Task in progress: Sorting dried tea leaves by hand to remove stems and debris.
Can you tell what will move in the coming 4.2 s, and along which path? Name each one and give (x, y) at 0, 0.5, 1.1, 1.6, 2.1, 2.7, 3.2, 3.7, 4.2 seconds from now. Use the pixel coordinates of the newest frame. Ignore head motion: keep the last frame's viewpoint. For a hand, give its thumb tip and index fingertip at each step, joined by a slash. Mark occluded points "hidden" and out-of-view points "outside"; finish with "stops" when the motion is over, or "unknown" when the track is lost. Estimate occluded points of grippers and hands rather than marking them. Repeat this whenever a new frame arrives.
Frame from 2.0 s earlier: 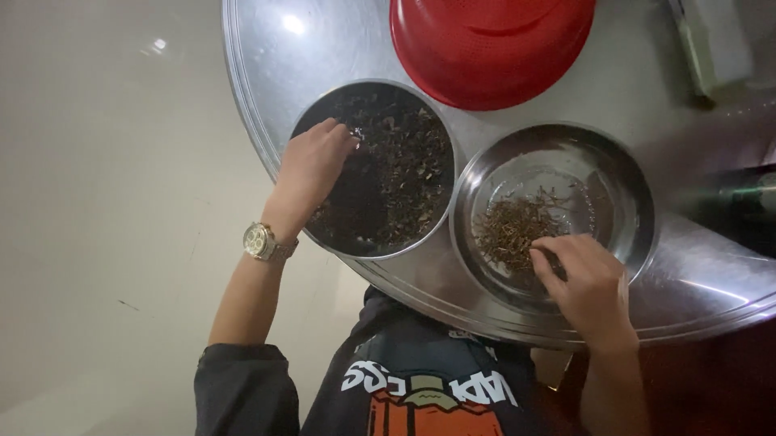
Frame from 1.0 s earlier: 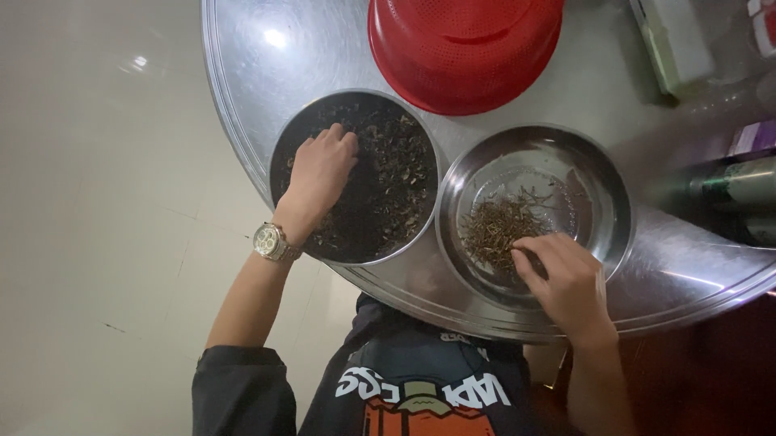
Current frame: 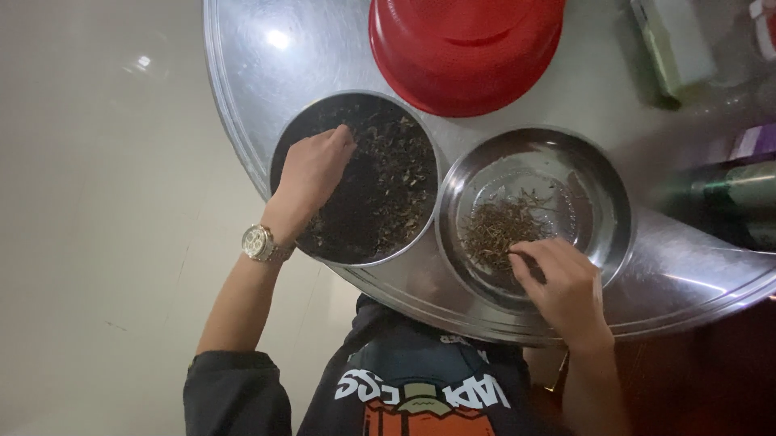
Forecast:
dark dried tea leaves: (366, 179) (364, 180) (362, 179) (360, 178) (360, 179) (352, 171) stops
small dried tea sprig: hidden hidden hidden hidden hidden (333, 208) (321, 223) (299, 229) (294, 230)
left hand: (346, 148)/(345, 146) (361, 149)/(348, 137) (358, 150)/(357, 146) (371, 188)/(369, 180) (365, 190)/(366, 184) (334, 213)/(332, 210) (312, 230)/(312, 221) (298, 233)/(295, 227) (291, 235)/(290, 227)
right hand: (508, 254)/(514, 252) (509, 261)/(512, 252) (512, 260)/(513, 252) (506, 259)/(507, 254) (504, 257)/(508, 255) (488, 239)/(489, 231) (342, 218)/(343, 222) (359, 210)/(361, 212) (330, 214)/(335, 216)

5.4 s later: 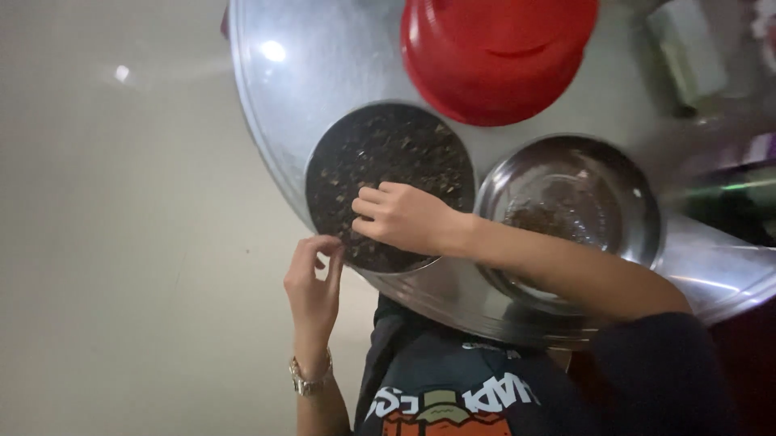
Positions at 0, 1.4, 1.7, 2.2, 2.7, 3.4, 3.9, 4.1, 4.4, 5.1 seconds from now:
left hand: (338, 250)/(340, 243) (568, 264)/(588, 249) (474, 228)/(495, 193) (368, 223)/(396, 180) (374, 173)/(383, 144) (407, 202)/(405, 172) (413, 167)/(401, 161) (408, 165)/(401, 160) (391, 168)/(392, 145) (389, 212)/(372, 210)
right hand: (368, 220)/(372, 223) (602, 270)/(606, 262) (590, 267)/(596, 259) (557, 256)/(558, 252) (547, 252)/(549, 247) (537, 254)/(542, 251) (545, 253)/(547, 250) (544, 256)/(547, 251) (543, 256)/(544, 253) (537, 257)/(541, 251)

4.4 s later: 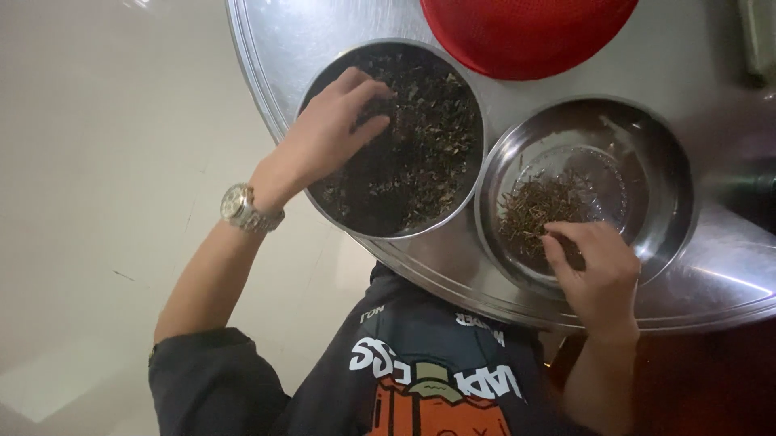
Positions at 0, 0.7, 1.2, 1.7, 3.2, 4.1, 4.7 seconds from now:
left hand: (387, 121)/(390, 95) (385, 171)/(365, 168) (393, 158)/(379, 152) (387, 159)/(371, 157) (514, 225)/(527, 218) (390, 195)/(365, 139) (417, 161)/(413, 111)
right hand: (546, 236)/(549, 232) (540, 236)/(546, 230) (538, 234)/(543, 230) (540, 237)/(544, 232) (544, 238)/(546, 222) (562, 240)/(569, 231) (557, 247)/(563, 238)

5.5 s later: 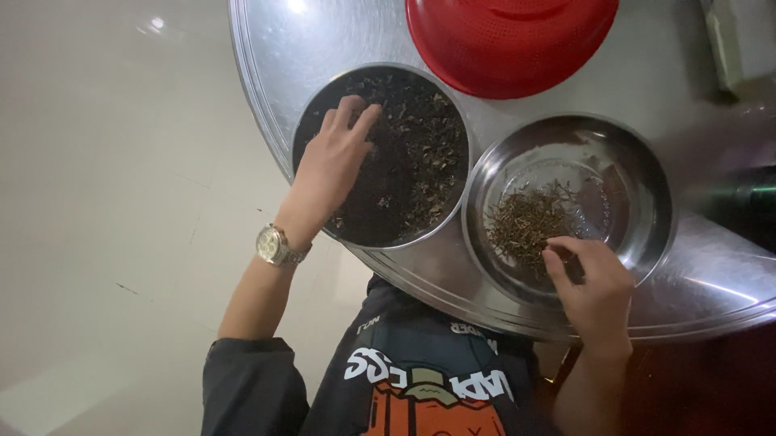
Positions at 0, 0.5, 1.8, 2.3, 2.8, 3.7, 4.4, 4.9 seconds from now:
small dried tea sprig: hidden hidden hidden hidden hidden hidden (561, 241) (577, 239)
left hand: (366, 146)/(375, 113) (377, 162)/(388, 135) (394, 164)/(396, 152) (394, 149)/(385, 145) (386, 152)/(384, 148) (383, 154)/(381, 152) (541, 244)/(551, 246) (553, 241)/(557, 241)
right hand: (545, 249)/(552, 245) (546, 250)/(551, 245) (542, 249)/(548, 245) (542, 248)/(546, 243) (538, 247)/(543, 241) (538, 249)/(541, 244) (572, 251)/(561, 247) (579, 248)/(578, 244)

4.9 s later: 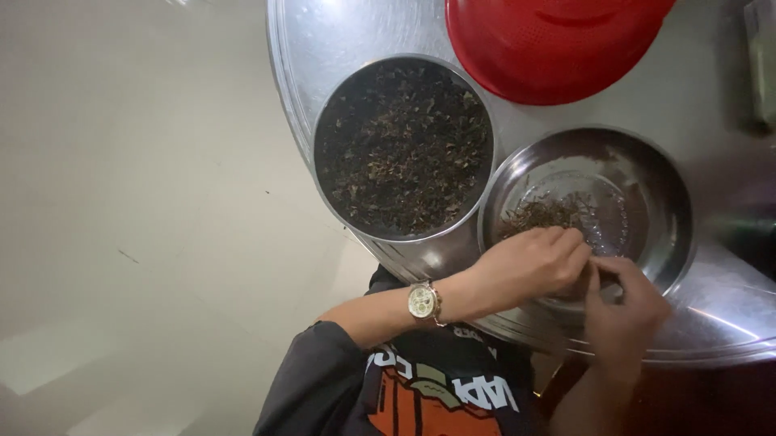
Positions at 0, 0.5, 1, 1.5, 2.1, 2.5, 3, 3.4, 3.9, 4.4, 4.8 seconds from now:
small dried tea sprig: (590, 257) (423, 224) (426, 221) (562, 235) hidden hidden hidden hidden hidden hidden hidden
left hand: (566, 256)/(570, 256) (423, 226)/(415, 223) (424, 219)/(417, 221) (375, 168)/(369, 179) (372, 168)/(376, 161) (378, 175)/(382, 170) (428, 200)/(443, 189) (540, 243)/(542, 243) (520, 234)/(520, 231) (395, 160)/(399, 158) (406, 164)/(405, 155)
right hand: (591, 266)/(590, 262) (430, 228)/(440, 212) (425, 226)/(423, 226) (564, 242)/(567, 237) (576, 246)/(579, 244) (553, 239)/(556, 240) (521, 234)/(525, 233) (541, 247)/(544, 244) (576, 251)/(578, 249) (568, 250)/(571, 246) (562, 252)/(566, 248)

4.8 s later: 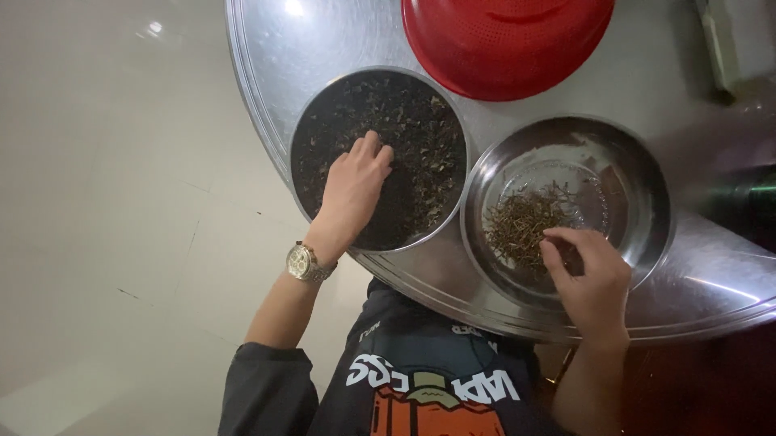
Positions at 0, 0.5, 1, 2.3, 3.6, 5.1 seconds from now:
left hand: (384, 171)/(382, 163) (379, 163)/(376, 163) (407, 197)/(407, 196) (380, 177)/(372, 180) (387, 175)/(386, 172) (535, 271)/(534, 260)
right hand: (544, 239)/(547, 235) (545, 240)/(549, 236) (494, 240)/(496, 232) (547, 235)/(550, 228) (540, 240)/(542, 235) (525, 261)/(521, 256)

